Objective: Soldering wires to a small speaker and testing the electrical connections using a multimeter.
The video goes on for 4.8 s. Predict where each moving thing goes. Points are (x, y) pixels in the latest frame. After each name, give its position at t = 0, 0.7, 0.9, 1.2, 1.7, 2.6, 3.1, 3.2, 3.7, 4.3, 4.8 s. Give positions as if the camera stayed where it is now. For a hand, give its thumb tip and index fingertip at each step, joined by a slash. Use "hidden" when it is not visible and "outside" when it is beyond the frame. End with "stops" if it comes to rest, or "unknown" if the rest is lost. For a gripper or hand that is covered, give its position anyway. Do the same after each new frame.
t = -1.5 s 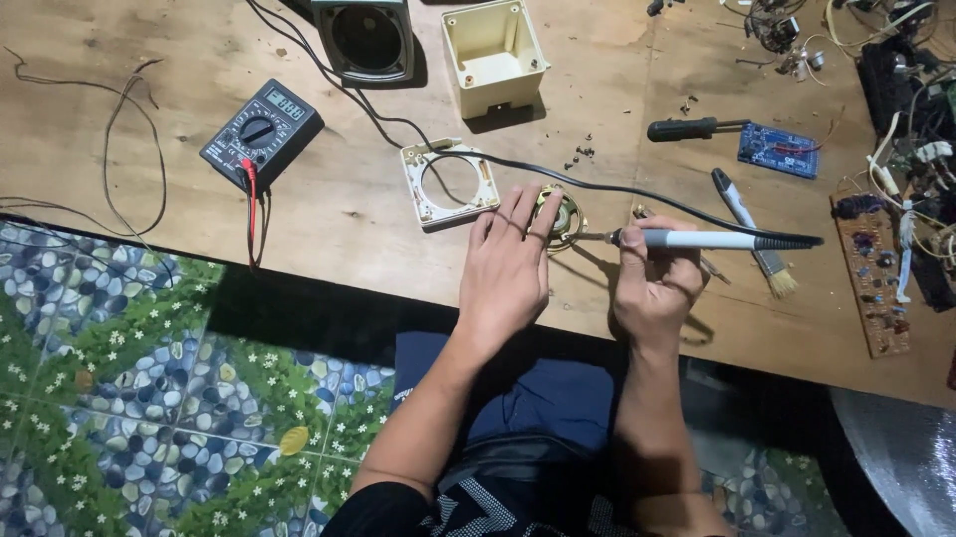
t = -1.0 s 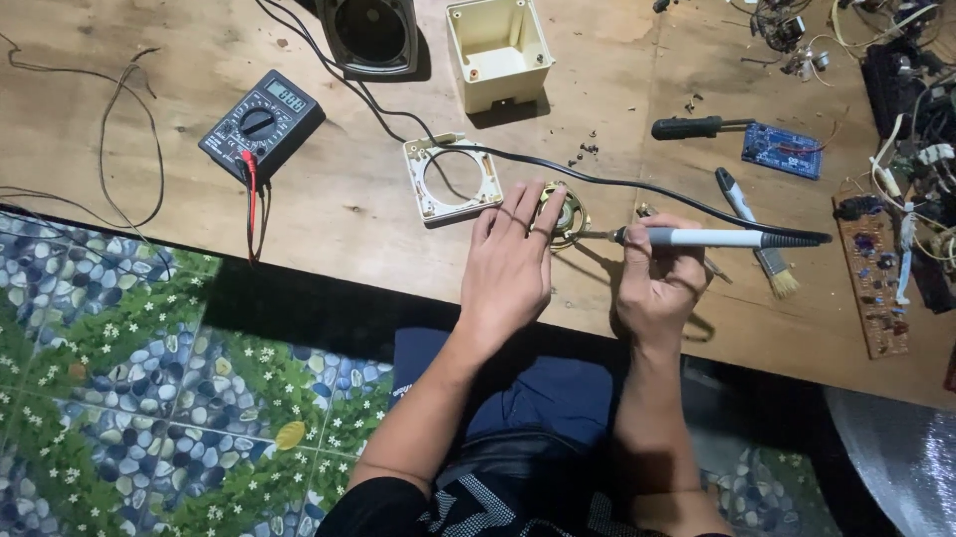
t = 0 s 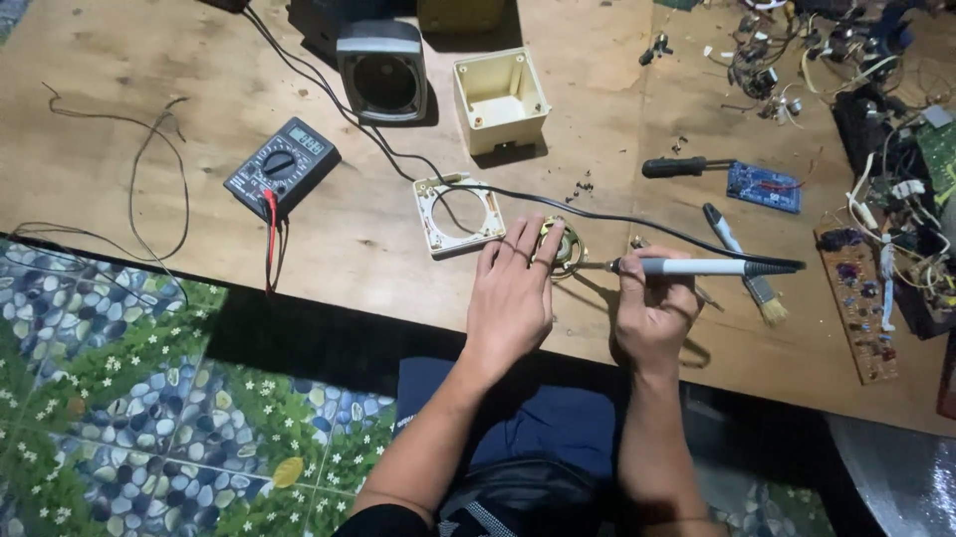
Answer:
white and grey soldering iron: (675, 267) (671, 266) (661, 272) (658, 272) (658, 276) stops
right hand: (626, 256)/(629, 258) (617, 265)/(622, 266) (620, 277)/(626, 266) stops

